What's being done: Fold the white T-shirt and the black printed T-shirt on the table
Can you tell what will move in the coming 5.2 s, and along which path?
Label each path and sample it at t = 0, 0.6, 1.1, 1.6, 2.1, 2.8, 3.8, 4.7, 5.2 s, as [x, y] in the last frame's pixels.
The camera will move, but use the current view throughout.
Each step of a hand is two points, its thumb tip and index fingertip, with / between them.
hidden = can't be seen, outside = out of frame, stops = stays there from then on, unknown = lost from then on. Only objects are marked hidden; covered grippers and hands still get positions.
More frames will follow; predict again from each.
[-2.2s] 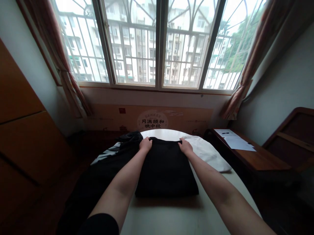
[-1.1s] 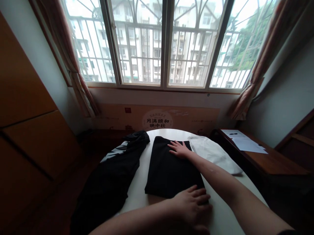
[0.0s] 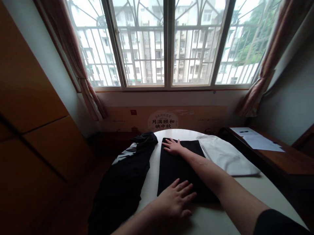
folded black T-shirt: [183, 168] [183, 166] [184, 165] [185, 165] [186, 167] [186, 166] [183, 165] [185, 163] [248, 149]
left hand: [193, 217]/[198, 195] [191, 205]/[187, 204] [184, 194]/[187, 178] [189, 207]/[197, 194] outside/[225, 203] [193, 180]/[193, 182] [168, 143]/[166, 143] [169, 141]/[168, 130] [207, 132]/[215, 109]
right hand: [163, 149]/[162, 143] [187, 173]/[182, 160] [186, 171]/[186, 159] [186, 163]/[192, 163] [180, 164]/[177, 154] [192, 143]/[191, 133] [196, 152]/[195, 149] [201, 153]/[198, 139] [281, 154]/[284, 130]

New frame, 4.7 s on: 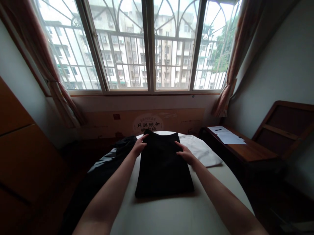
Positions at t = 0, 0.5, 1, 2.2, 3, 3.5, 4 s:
folded black T-shirt: [163, 163] [203, 146] [205, 141] [199, 149] [197, 148] stops
left hand: [149, 145]/[149, 134] [171, 134]/[175, 115] [186, 128]/[184, 117] [195, 167]/[198, 163] [205, 171]/[202, 158] [201, 165]/[199, 156] [196, 160]/[197, 160]
right hand: [177, 153]/[175, 141] [224, 146]/[226, 129] [217, 135]/[216, 124] [217, 150]/[215, 150] [201, 151]/[199, 145] [199, 150]/[198, 144] [198, 152]/[197, 146]

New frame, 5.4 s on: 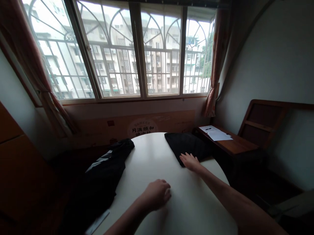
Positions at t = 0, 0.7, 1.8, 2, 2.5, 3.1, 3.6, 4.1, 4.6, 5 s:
left hand: [168, 196]/[170, 194] [148, 172]/[144, 179] stops
right hand: [180, 157]/[181, 153] [160, 172]/[164, 176] [158, 170]/[165, 177] [158, 171]/[165, 177] [157, 172]/[165, 178] [158, 172]/[165, 178] [158, 172]/[164, 179] [158, 171]/[163, 179] stops

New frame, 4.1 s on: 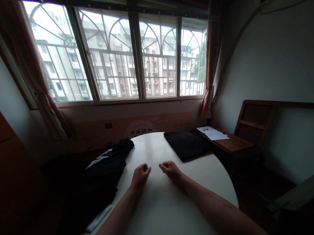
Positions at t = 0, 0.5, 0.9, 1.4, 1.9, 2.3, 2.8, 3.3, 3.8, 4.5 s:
right hand: [159, 165]/[164, 173] [158, 165]/[164, 173] [158, 166]/[163, 174] [159, 166]/[163, 174] [158, 166]/[163, 174] [158, 166]/[163, 174] [158, 166]/[163, 173] [158, 166]/[163, 174] [159, 163]/[162, 170] [191, 142]/[193, 140]

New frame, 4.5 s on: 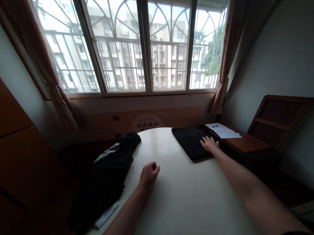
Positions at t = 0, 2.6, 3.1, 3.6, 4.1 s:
right hand: [201, 141]/[203, 138] [181, 146]/[183, 145] [183, 147]/[185, 146] [179, 146]/[182, 145] [179, 147]/[180, 144]

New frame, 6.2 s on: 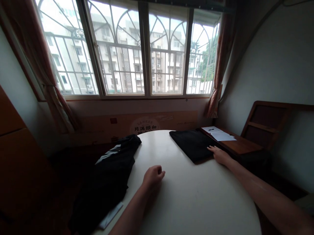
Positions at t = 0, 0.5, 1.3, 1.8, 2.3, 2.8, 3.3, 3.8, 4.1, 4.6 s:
left hand: [163, 173]/[159, 176] [163, 172]/[159, 175] [161, 169]/[157, 173] [161, 168]/[156, 172] stops
right hand: [216, 155]/[207, 147] [202, 157]/[193, 147] [171, 166]/[167, 160] stops

